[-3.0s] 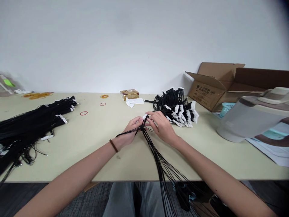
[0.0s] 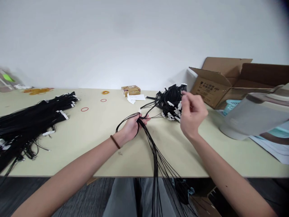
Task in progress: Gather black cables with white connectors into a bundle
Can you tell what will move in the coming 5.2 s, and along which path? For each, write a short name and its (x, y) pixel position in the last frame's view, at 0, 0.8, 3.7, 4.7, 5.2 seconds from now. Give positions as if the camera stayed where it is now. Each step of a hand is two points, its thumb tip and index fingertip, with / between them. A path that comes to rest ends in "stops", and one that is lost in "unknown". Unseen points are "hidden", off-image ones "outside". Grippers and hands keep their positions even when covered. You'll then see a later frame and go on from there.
right hand: (185, 99)/(181, 95) (156, 116)/(155, 116) unknown

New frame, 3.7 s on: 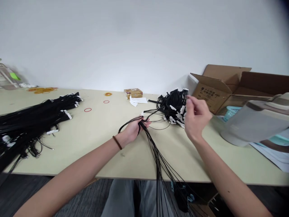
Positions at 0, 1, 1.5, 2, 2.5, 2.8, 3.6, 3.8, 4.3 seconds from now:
left hand: (144, 116)/(145, 119) (147, 115)/(148, 118) (148, 115)/(148, 118) (150, 116)/(149, 123) (152, 119)/(151, 125) (151, 118)/(150, 124) (148, 116)/(147, 118) stops

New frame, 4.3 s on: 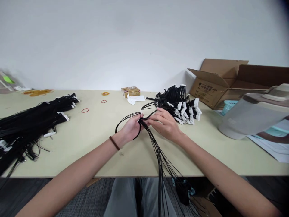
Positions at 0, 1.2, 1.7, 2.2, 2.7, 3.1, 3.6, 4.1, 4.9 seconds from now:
left hand: (144, 115)/(143, 116) (142, 115)/(141, 116) (145, 115)/(146, 116) (145, 115)/(145, 115) (145, 113)/(148, 115) (144, 113)/(147, 116) (145, 113)/(147, 115) (146, 114)/(150, 117) (149, 117)/(150, 122)

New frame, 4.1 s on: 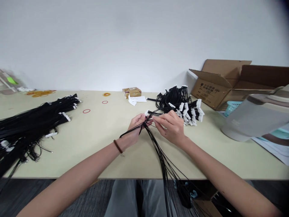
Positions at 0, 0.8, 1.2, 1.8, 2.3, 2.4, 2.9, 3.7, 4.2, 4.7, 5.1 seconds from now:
left hand: (147, 115)/(151, 118) (151, 118)/(151, 123) (149, 118)/(153, 121) (147, 118)/(148, 120) (146, 118)/(147, 120) (146, 119)/(147, 120) (145, 118)/(145, 118) (140, 114)/(141, 115) stops
right hand: (156, 121)/(152, 119) (156, 120)/(155, 120) (156, 118)/(155, 119) (168, 111)/(163, 105) (151, 128)/(147, 130) (150, 128)/(147, 129) (150, 127)/(144, 126) (160, 116)/(156, 113) (158, 117)/(156, 116) (156, 119)/(154, 118) (156, 119)/(154, 119)

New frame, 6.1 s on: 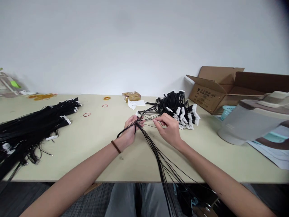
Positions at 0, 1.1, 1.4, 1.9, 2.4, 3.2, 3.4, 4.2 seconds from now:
black cable bunch with white connector: (143, 131) (146, 131) (148, 133) (149, 134) (147, 132) (148, 132) (148, 133) (144, 130)
left hand: (138, 114)/(140, 118) (145, 117)/(145, 123) (149, 120)/(148, 126) (149, 121)/(148, 126) (147, 121)/(148, 123) (144, 119)/(145, 121) (144, 119)/(144, 121) (140, 117)/(140, 118)
right hand: (156, 120)/(155, 123) (154, 122)/(152, 123) (154, 123)/(153, 125) (154, 123)/(153, 124) (171, 112)/(169, 108) (152, 129)/(147, 129) (151, 129)/(146, 129) (179, 107)/(175, 109)

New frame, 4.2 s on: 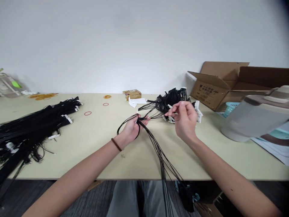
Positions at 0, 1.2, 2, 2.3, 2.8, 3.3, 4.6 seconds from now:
black cable bunch with white connector: (145, 128) (147, 130) (147, 130) (148, 131) (150, 133) (150, 133) (147, 130)
left hand: (141, 115)/(141, 116) (145, 116)/(146, 119) (145, 115)/(148, 118) (146, 117)/(148, 120) (151, 120)/(152, 124) (151, 121)/(153, 125) (146, 117)/(146, 119)
right hand: (181, 104)/(177, 106) (157, 119)/(156, 120) (156, 121)/(157, 122) (156, 121)/(156, 122) (156, 121)/(154, 121) (155, 121)/(154, 122) (152, 126)/(146, 124)

